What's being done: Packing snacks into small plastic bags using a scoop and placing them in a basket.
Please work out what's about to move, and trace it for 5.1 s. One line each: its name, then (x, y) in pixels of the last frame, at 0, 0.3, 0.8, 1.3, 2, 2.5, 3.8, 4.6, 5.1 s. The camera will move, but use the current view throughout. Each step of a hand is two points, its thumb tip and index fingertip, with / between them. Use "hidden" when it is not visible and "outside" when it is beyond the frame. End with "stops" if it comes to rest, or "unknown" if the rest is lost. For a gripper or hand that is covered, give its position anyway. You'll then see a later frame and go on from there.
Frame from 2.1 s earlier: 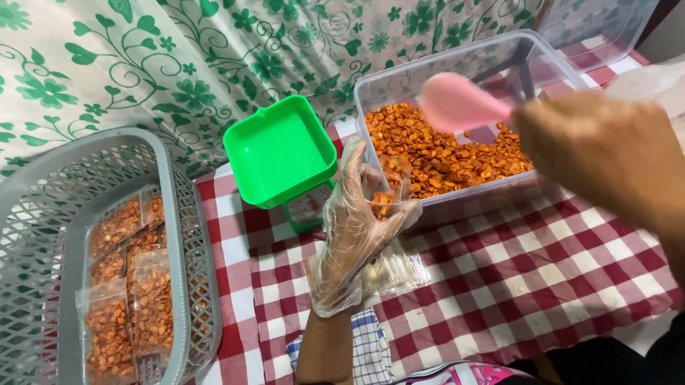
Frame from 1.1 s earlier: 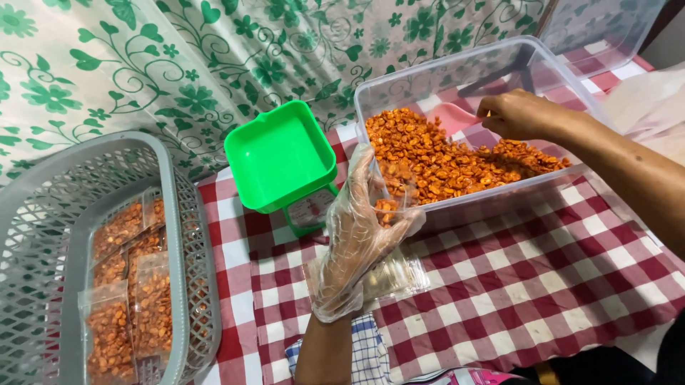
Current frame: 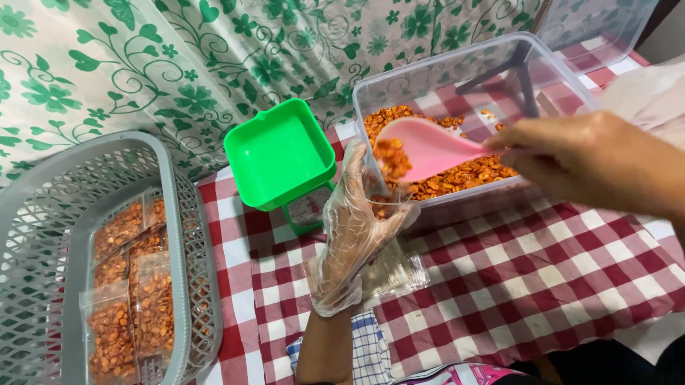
pink plastic scoop: (441, 149) (428, 161) (441, 132) (435, 131) (506, 135) (507, 143) stops
small clear zip bag of snacks: (386, 201) (387, 200) (357, 200) (362, 219) (356, 203) (351, 202) (278, 181) (276, 171) (293, 215)
left hand: (411, 204)/(360, 144) (413, 200)/(361, 140) (390, 201)/(322, 147) (355, 203)/(312, 141) (385, 204)/(321, 145) (400, 206)/(300, 159) (265, 198)/(249, 190) (264, 198)/(261, 195) (275, 243)/(263, 245)
right hand: (511, 167)/(495, 158) (511, 189)/(484, 169) (487, 144)/(488, 145) (469, 157)/(460, 146) (522, 140)/(532, 151) (424, 230)/(401, 185) (308, 186)/(294, 163) (313, 184)/(303, 178) (313, 243)/(315, 178)

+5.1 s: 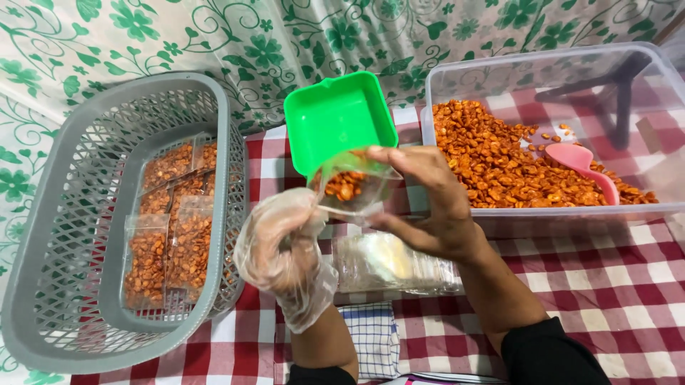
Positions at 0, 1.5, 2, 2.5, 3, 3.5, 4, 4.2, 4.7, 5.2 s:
small clear zip bag of snacks: (351, 186) outside outside (678, 96) (682, 91) (663, 102) (631, 84) (601, 104) (434, 172) (349, 172)
left hand: (327, 210)/(313, 208) (365, 216)/(350, 199) (364, 212)/(352, 195) (362, 208)/(350, 190) (360, 209)/(349, 192) (362, 207)/(350, 191) (359, 209)/(347, 190) (372, 204)/(355, 178) (439, 214)/(379, 138) (327, 173)/(309, 153)
right hand: (365, 219)/(387, 152) (644, 103)/(643, 88) (632, 98)/(631, 80) (604, 107)/(595, 82) (624, 93)/(618, 78) (624, 93)/(613, 80) (613, 103)/(625, 66) (588, 107)/(594, 63) (439, 194)/(419, 134) (342, 165)/(338, 144)

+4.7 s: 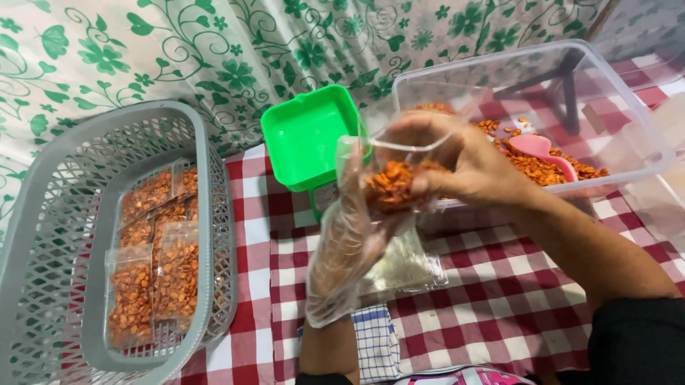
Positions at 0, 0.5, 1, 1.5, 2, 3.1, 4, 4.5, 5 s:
small clear zip bag of snacks: (405, 171) (326, 179) (316, 165) (321, 163) (321, 163) (321, 160) (320, 158) (330, 149) (342, 209)
left hand: (416, 211)/(350, 145) (306, 183)/(286, 167) (301, 177)/(290, 156) (313, 187)/(291, 166) (306, 188)/(294, 173) (301, 185)/(287, 167) (307, 182)/(299, 172) (352, 169)/(285, 129) (354, 185)/(283, 170)
right hand: (411, 190)/(388, 138) (319, 174)/(313, 153) (330, 164)/(316, 155) (368, 178)/(338, 144) (359, 175)/(338, 147) (364, 176)/(340, 156) (357, 175)/(338, 161) (363, 162)/(357, 145) (394, 240)/(386, 214)

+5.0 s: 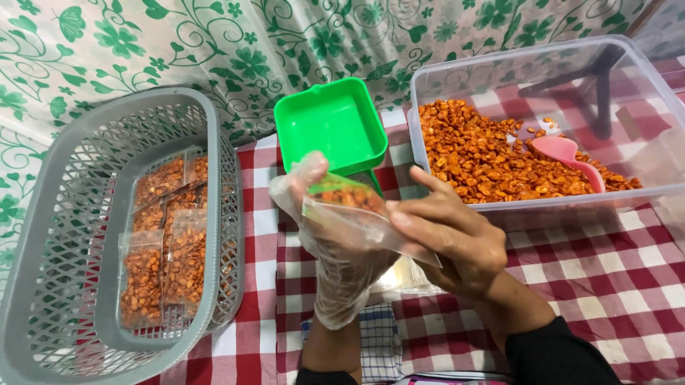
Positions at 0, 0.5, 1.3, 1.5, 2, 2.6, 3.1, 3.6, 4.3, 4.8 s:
pink plastic scoop: (566, 156) (566, 156) (569, 152) (547, 149) (572, 121) (539, 125) (528, 124) (548, 114) (500, 168) (586, 146)
small clear zip bag of snacks: (353, 212) (397, 202) (437, 210) (439, 208) (437, 203) (434, 204) (429, 202) (429, 199) (424, 198) (415, 199)
left hand: (367, 186)/(294, 169) (440, 248)/(375, 154) (463, 222)/(431, 157) (462, 224)/(435, 157) (457, 218)/(431, 155) (456, 221)/(430, 155) (441, 220)/(425, 154) (443, 213)/(426, 152) (443, 216)/(425, 147) (455, 216)/(411, 139)
right hand: (407, 246)/(399, 219) (411, 251)/(432, 190) (567, 174)/(593, 191) (561, 169)/(581, 182) (605, 117)/(586, 115) (571, 126)/(573, 134) (574, 128)/(567, 131) (634, 132)/(618, 125) (593, 241)/(577, 199) (629, 140)/(623, 157)

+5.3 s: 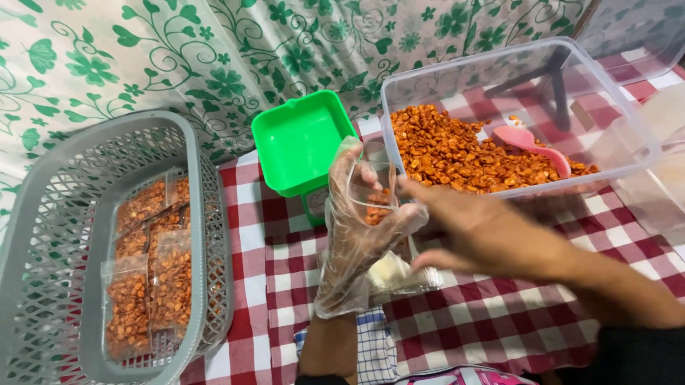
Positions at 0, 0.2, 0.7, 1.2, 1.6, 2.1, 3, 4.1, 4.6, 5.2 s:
small clear zip bag of snacks: (375, 199) (366, 202) (343, 195) (309, 173) (307, 167) (308, 165) (307, 163) (358, 234) (380, 227) (371, 222)
left hand: (415, 212)/(361, 146) (402, 230)/(327, 146) (314, 205)/(309, 199) (284, 176)/(281, 178) (274, 184)/(272, 167) (282, 186)/(275, 162) (287, 182)/(288, 173) (346, 209)/(326, 197) (346, 200)/(349, 194) (343, 196)/(341, 199)
right hand: (420, 272)/(405, 181) (392, 239)/(387, 171) (378, 192)/(372, 183) (337, 163)/(323, 157) (367, 168)/(334, 148) (375, 164)/(344, 149) (345, 173)/(327, 163) (383, 201)/(377, 195) (391, 182)/(386, 184) (386, 185)/(380, 183)

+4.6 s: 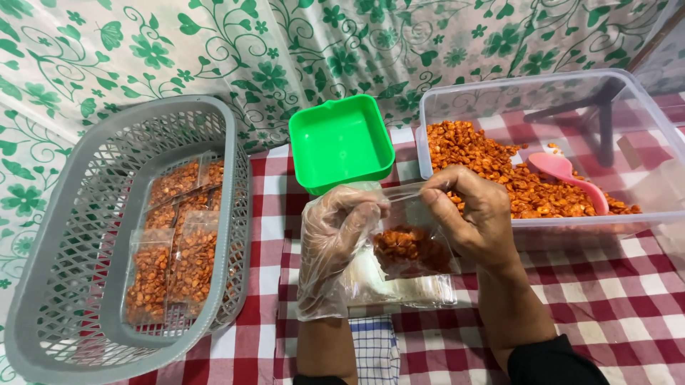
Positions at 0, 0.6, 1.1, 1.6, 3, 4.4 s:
small clear zip bag of snacks: (410, 233) (402, 227) (406, 213) (404, 201) (391, 179) (418, 176)
left hand: (381, 202)/(384, 196) (379, 197)/(376, 199) (381, 201)/(382, 168) (410, 233)/(385, 156) (379, 202)/(377, 155) (420, 234)/(390, 153)
right hand: (427, 190)/(420, 191) (421, 192)/(415, 190) (435, 172)/(431, 170) (447, 155)/(443, 150) (405, 194)/(409, 183) (437, 154)/(446, 124)

